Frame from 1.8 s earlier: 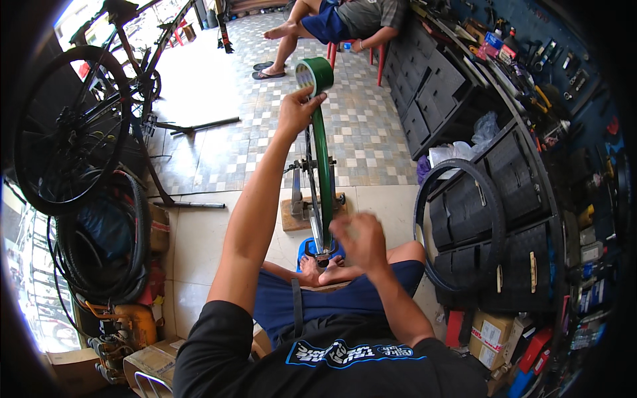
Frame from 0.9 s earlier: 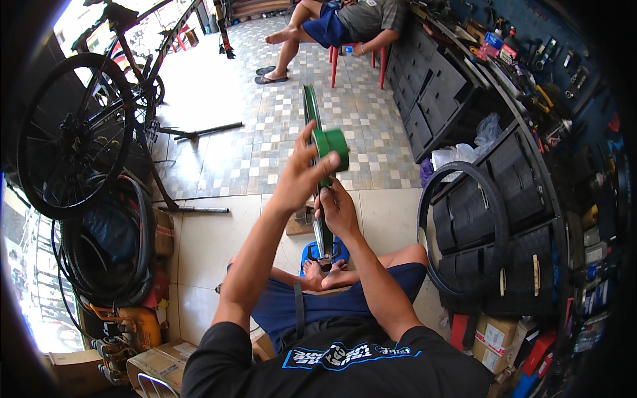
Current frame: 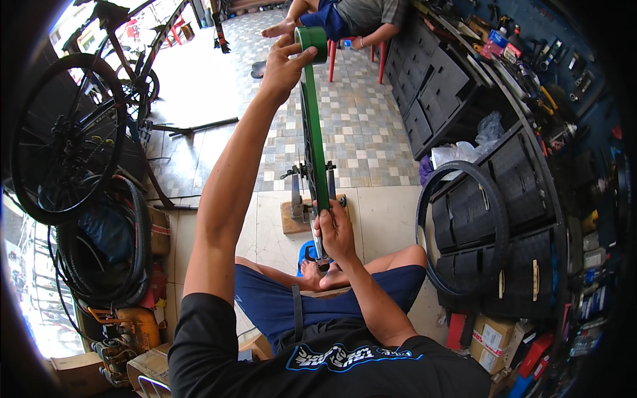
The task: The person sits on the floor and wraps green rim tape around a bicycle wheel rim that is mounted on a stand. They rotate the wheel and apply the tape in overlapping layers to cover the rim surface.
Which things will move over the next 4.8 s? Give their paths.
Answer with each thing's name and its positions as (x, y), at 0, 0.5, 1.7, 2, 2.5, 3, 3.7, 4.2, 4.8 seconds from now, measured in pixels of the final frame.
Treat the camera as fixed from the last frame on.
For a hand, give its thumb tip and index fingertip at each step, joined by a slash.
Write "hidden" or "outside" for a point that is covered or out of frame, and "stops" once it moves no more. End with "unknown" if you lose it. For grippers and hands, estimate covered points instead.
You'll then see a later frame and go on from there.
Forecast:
green tape roll: (312, 46) (310, 53) (305, 66) (307, 64) (305, 64) (305, 64) (309, 65) (304, 63) (316, 100)
bicycle wheel with green-taped rim: (315, 169) (315, 171) (314, 168) (314, 168) (313, 168) (314, 170) (317, 179) (316, 174) (319, 193)
left hand: (316, 49)/(313, 49) (315, 58)/(310, 54) (314, 78)/(305, 73) (316, 79)/(305, 74) (310, 79)/(301, 76) (314, 80)/(307, 79) (316, 82)/(307, 79) (312, 80)/(302, 77) (323, 128)/(316, 116)
right hand: (322, 211)/(315, 207) (322, 213)/(315, 209) (321, 215)/(315, 210) (322, 214)/(314, 209) (320, 215)/(314, 208) (308, 239)/(323, 205) (295, 186)/(320, 140) (315, 292)/(327, 257) (326, 166)/(331, 144)

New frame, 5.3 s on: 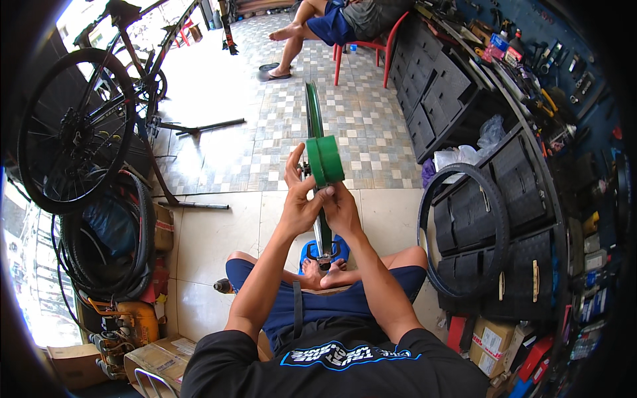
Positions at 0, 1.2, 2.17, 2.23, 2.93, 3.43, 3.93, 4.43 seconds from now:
green tape roll: (324, 160) (307, 23) (307, 41) (310, 44) (311, 58) (308, 65) stops
bicycle wheel with green-taped rim: (318, 179) (319, 167) stops
left hand: (332, 190)/(333, 174) (309, 29)/(305, 24) (315, 48)/(305, 43) (316, 51)/(306, 46) (317, 66)/(306, 61) (316, 73)/(306, 69) stops
right hand: (322, 186)/(320, 173) (323, 211)/(319, 202) (324, 218)/(319, 210) stops

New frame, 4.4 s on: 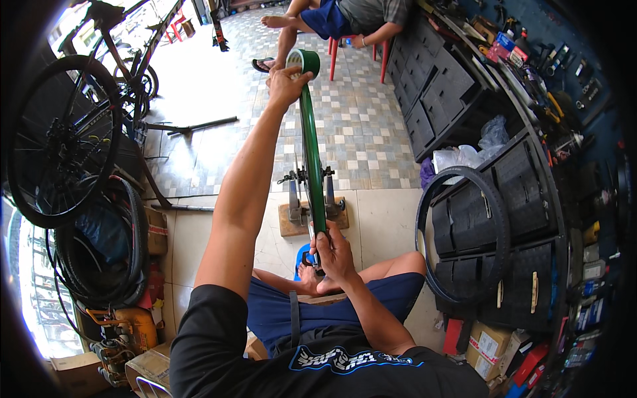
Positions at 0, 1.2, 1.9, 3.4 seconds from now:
green tape roll: (304, 64) (303, 65) (306, 63) (321, 101)
left hand: (312, 75)/(299, 70) (312, 83)/(303, 80) (313, 81)/(305, 79) (323, 90)/(334, 93)
right hand: (318, 235)/(315, 223) (287, 195)/(313, 152) (306, 289)/(323, 253) (316, 192)/(314, 176)

